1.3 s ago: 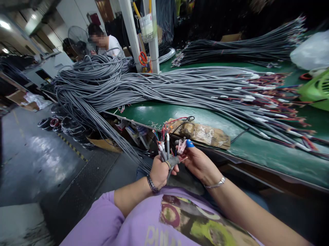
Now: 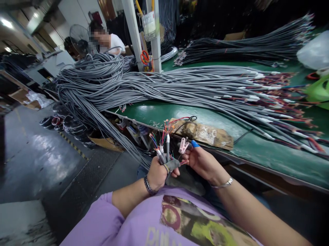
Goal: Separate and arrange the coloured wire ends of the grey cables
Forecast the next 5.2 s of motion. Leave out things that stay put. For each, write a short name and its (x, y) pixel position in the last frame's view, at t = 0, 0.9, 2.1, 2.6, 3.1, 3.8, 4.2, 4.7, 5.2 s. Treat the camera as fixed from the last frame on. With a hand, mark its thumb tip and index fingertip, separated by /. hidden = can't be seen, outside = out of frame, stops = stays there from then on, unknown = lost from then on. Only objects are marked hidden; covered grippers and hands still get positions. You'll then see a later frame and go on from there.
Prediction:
right hand: (187, 143)/(183, 149) (191, 146)/(180, 154) (179, 161)/(182, 165) (177, 158)/(178, 161) (178, 159)/(180, 162) (190, 139)/(180, 148) (191, 139)/(182, 148) (189, 143)/(184, 150) unknown

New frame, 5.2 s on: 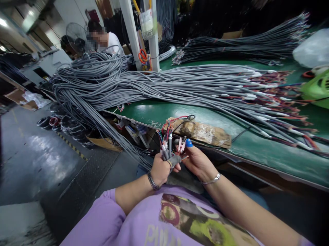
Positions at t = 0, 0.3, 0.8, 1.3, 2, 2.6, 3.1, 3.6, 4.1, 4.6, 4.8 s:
bunch of grey cables with coloured wire ends: (167, 150) (164, 152) (161, 149) (163, 149) (162, 153) (164, 155) (158, 152) (159, 152) (161, 154) (159, 153) (158, 151)
left hand: (182, 154)/(178, 161) (179, 156)/(175, 163) (176, 151)/(174, 156) (177, 152)/(175, 158) (176, 157)/(173, 165) (179, 161)/(175, 168) (171, 155)/(170, 161) (174, 156)/(171, 163) (176, 158)/(173, 166) (174, 157)/(171, 164) (173, 156)/(171, 163)

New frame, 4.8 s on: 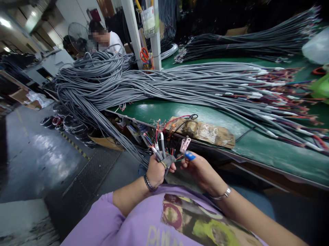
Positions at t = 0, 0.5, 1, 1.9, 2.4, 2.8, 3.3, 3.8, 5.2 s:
bunch of grey cables with coloured wire ends: (160, 151) (167, 152) (164, 152) (168, 152) (165, 154) (164, 153) (166, 149) (167, 151) (163, 151)
left hand: (175, 155)/(173, 163) (182, 157)/(178, 164) (178, 157)/(175, 163) (183, 154)/(180, 162) (179, 159)/(176, 166) (178, 157)/(176, 165) (181, 153)/(178, 161) (182, 154)/(179, 161) (177, 155)/(175, 164)
right hand: (186, 152)/(184, 159) (181, 155)/(180, 158) (183, 156)/(185, 162) (189, 140)/(182, 149) (189, 152)/(182, 155) (189, 142)/(180, 149) (191, 139)/(183, 149) (194, 136)/(179, 146) (191, 139)/(182, 148)

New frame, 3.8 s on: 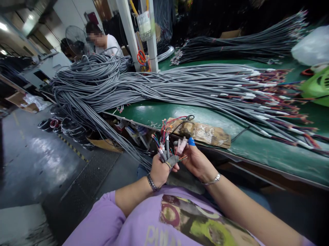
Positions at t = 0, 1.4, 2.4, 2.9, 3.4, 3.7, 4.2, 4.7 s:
bunch of grey cables with coloured wire ends: (164, 152) (161, 152) (166, 153) (161, 154) (160, 155) (162, 154) (164, 155) (158, 157)
left hand: (179, 154)/(176, 162) (174, 156)/(173, 165) (179, 157)/(177, 165) (174, 158)/(172, 166) (174, 161)/(174, 160) (177, 158)/(176, 157) (179, 160)/(178, 160) (169, 161)/(173, 165)
right hand: (190, 137)/(176, 147) (187, 140)/(179, 149) (187, 138)/(180, 145) (177, 160)/(180, 163) (188, 140)/(180, 147) (185, 140)/(176, 145) (187, 140)/(180, 147) (191, 154)/(187, 155)

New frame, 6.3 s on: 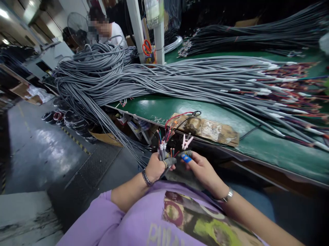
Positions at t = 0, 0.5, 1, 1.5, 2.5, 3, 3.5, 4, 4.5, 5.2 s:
bunch of grey cables with coloured wire ends: (162, 151) (169, 154) (165, 154) (168, 154) (158, 151) (167, 155) (172, 160) (167, 155) (170, 158) (165, 156)
left hand: (179, 157)/(174, 164) (187, 166)/(181, 169) (181, 160)/(176, 167) (184, 161)/(178, 169) (175, 154)/(173, 163) (183, 162)/(177, 169) (188, 169)/(179, 176) (184, 164)/(177, 172) (186, 165)/(178, 173) (181, 162)/(176, 171)
right hand: (180, 156)/(181, 160) (178, 158)/(179, 163) (191, 149)/(190, 153) (179, 158)/(182, 161) (182, 158)/(186, 166) (177, 158)/(180, 163) (188, 149)/(193, 155) (177, 159)/(178, 163) stops

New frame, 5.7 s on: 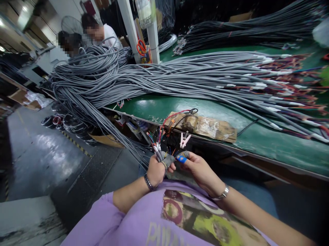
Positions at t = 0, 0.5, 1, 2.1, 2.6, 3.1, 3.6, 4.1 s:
bunch of grey cables with coloured wire ends: (159, 153) (155, 151) (164, 143) (164, 146) (167, 142) (169, 142) (166, 149) (165, 146)
left hand: (174, 155)/(173, 164) (171, 152)/(169, 161) (181, 154)/(176, 158) (180, 159)/(175, 162) (183, 154)/(178, 157) (185, 155)/(179, 158) (184, 161)/(178, 165) (184, 155)/(177, 161)
right hand: (176, 157)/(179, 160) (184, 154)/(187, 159) (189, 135)/(180, 142) (186, 137)/(182, 141) (187, 135)/(183, 143) (189, 134)/(181, 142) stops

